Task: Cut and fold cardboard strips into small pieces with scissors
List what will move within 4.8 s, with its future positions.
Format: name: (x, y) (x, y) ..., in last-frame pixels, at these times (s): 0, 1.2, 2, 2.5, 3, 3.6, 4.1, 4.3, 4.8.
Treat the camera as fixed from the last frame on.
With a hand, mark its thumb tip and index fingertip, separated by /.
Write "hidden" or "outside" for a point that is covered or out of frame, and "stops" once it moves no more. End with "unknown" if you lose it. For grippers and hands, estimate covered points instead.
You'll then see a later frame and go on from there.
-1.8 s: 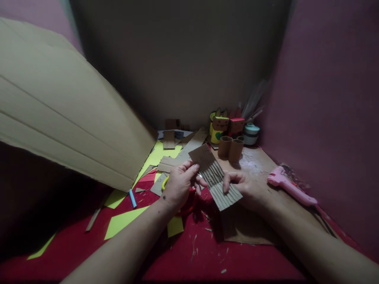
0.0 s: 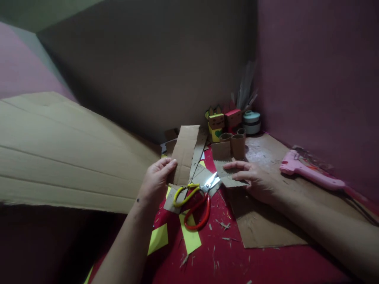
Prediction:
cardboard strip with black printed text: (226, 166) (222, 173) (223, 176) (228, 161) (232, 158) (227, 180) (227, 184) (225, 184) (223, 188)
plain cardboard strip: (185, 155) (201, 167) (203, 170) (201, 170) (200, 182) (207, 178) (208, 186) stops
left hand: (180, 162)/(178, 164) (200, 176)/(195, 178) (201, 179)/(196, 180) (200, 178)/(196, 176) (195, 181)/(195, 173) (205, 184)/(200, 180) (210, 192)/(213, 178) (209, 191)/(213, 176) (212, 187)/(215, 178)
right hand: (232, 178)/(226, 168) (229, 178)/(225, 181) (232, 186)/(224, 180) (237, 179)/(232, 168) (235, 160)/(231, 157) (230, 173)/(229, 162) (227, 188)/(221, 166) (227, 190)/(221, 166) (225, 194)/(219, 167)

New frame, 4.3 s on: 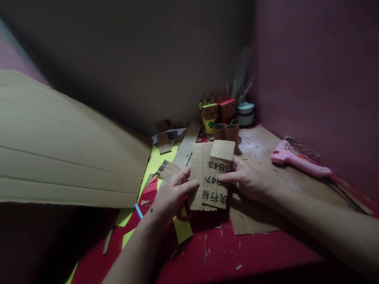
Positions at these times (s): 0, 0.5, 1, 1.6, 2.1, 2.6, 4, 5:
cardboard strip with black printed text: (217, 174) (215, 178) (213, 179) (220, 184) (226, 186) (223, 188) (224, 188) (227, 182)
plain cardboard strip: (198, 176) (200, 175) (200, 173) (208, 177) (213, 181) (212, 172) hidden hidden
left hand: (200, 182)/(204, 166) (203, 177)/(207, 168) (212, 186)/(211, 172) (217, 192)/(217, 184) (228, 194)/(226, 185) (223, 182)/(223, 186) (224, 193)/(224, 190) (214, 199)/(223, 191)
right hand: (219, 181)/(213, 157) (217, 185)/(211, 157) (220, 164)/(214, 147) (224, 155)/(216, 154) (228, 151)/(225, 154) (220, 157)/(216, 157) (218, 169)/(212, 167) (221, 179)/(209, 171)

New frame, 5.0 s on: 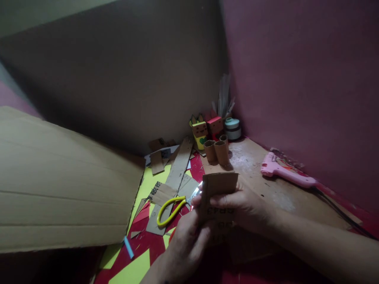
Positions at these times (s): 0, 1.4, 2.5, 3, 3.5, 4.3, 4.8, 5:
cardboard strip with black printed text: (219, 205) (218, 206) hidden hidden (222, 217) (219, 222) stops
light blue pencil: (128, 247) (128, 247) hidden hidden (122, 243) (168, 191) stops
left hand: (209, 225)/(217, 215) (223, 229)/(221, 215) (132, 256)/(137, 252) (108, 282)/(123, 268) (134, 235)/(132, 231) (195, 198)/(193, 191) (194, 203)/(197, 193) (194, 203)/(197, 193)
right hand: (211, 204)/(199, 195) (211, 184)/(205, 182) unknown

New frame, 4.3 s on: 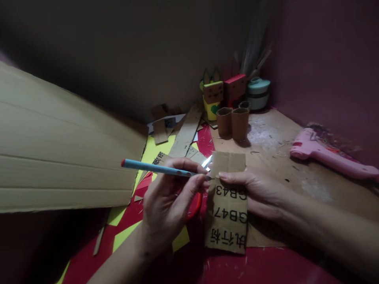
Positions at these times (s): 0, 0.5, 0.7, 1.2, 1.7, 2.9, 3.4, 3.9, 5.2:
cardboard strip with black printed text: (228, 203) (229, 205) (228, 205) (229, 205) (230, 205) (233, 189) (227, 186) (222, 179) (222, 180)
light blue pencil: (165, 170) (167, 173) (167, 172) (167, 173) (166, 174) (212, 179) (209, 177) (178, 162) (147, 189)
left hand: (203, 177)/(201, 169) (202, 182)/(206, 172) (201, 183)/(207, 172) (203, 184)/(207, 173) (203, 186)/(208, 174) (233, 201)/(226, 197) (226, 197)/(225, 191) (194, 170)/(199, 178) (192, 180)/(194, 191)
right hand: (217, 178)/(206, 169) (217, 181)/(207, 171) (216, 181)/(208, 172) (216, 181)/(211, 171) (217, 182)/(211, 172) (223, 169)/(217, 161) (224, 170)/(215, 162) (217, 184)/(211, 171) (215, 183)/(208, 168)

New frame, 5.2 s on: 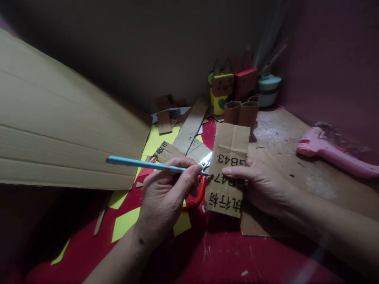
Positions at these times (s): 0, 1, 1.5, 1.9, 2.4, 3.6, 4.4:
cardboard strip with black printed text: (229, 169) (228, 169) (230, 169) (228, 168) (227, 168) (224, 163) (232, 158)
light blue pencil: (157, 166) (159, 164) (148, 163) (141, 159) (148, 188) (140, 187) (140, 187)
left hand: (199, 165)/(201, 175) (200, 165)/(203, 175) (189, 163)/(193, 169) (183, 157)/(186, 167) (148, 181)/(158, 169) (216, 183)/(216, 184) (197, 166)/(198, 171)
right hand: (222, 171)/(214, 157) (222, 173)/(214, 159) (223, 173)/(216, 159) (223, 172)/(216, 158) (223, 173)/(217, 161) (227, 159)/(218, 150) (234, 151)/(227, 145)

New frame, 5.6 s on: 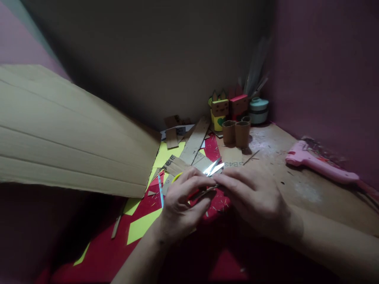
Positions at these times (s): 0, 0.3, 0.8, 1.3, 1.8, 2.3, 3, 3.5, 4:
plain cardboard strip: (207, 186) (225, 162) (215, 188) (216, 189) (218, 191) (219, 192) (217, 190) stops
left hand: (210, 193)/(219, 184) (205, 176)/(202, 162) (208, 175)/(209, 176) (207, 176)/(200, 168) (213, 179)/(207, 171) (214, 179)/(207, 172) (212, 178)/(205, 171) (211, 179)/(206, 173) (210, 180)/(209, 175)
right hand: (227, 187)/(211, 179) (233, 158)/(229, 161) (224, 171)/(226, 161) (223, 180)/(226, 166) (223, 177)/(226, 168) (223, 178)/(224, 169) (222, 179)/(220, 172) stops

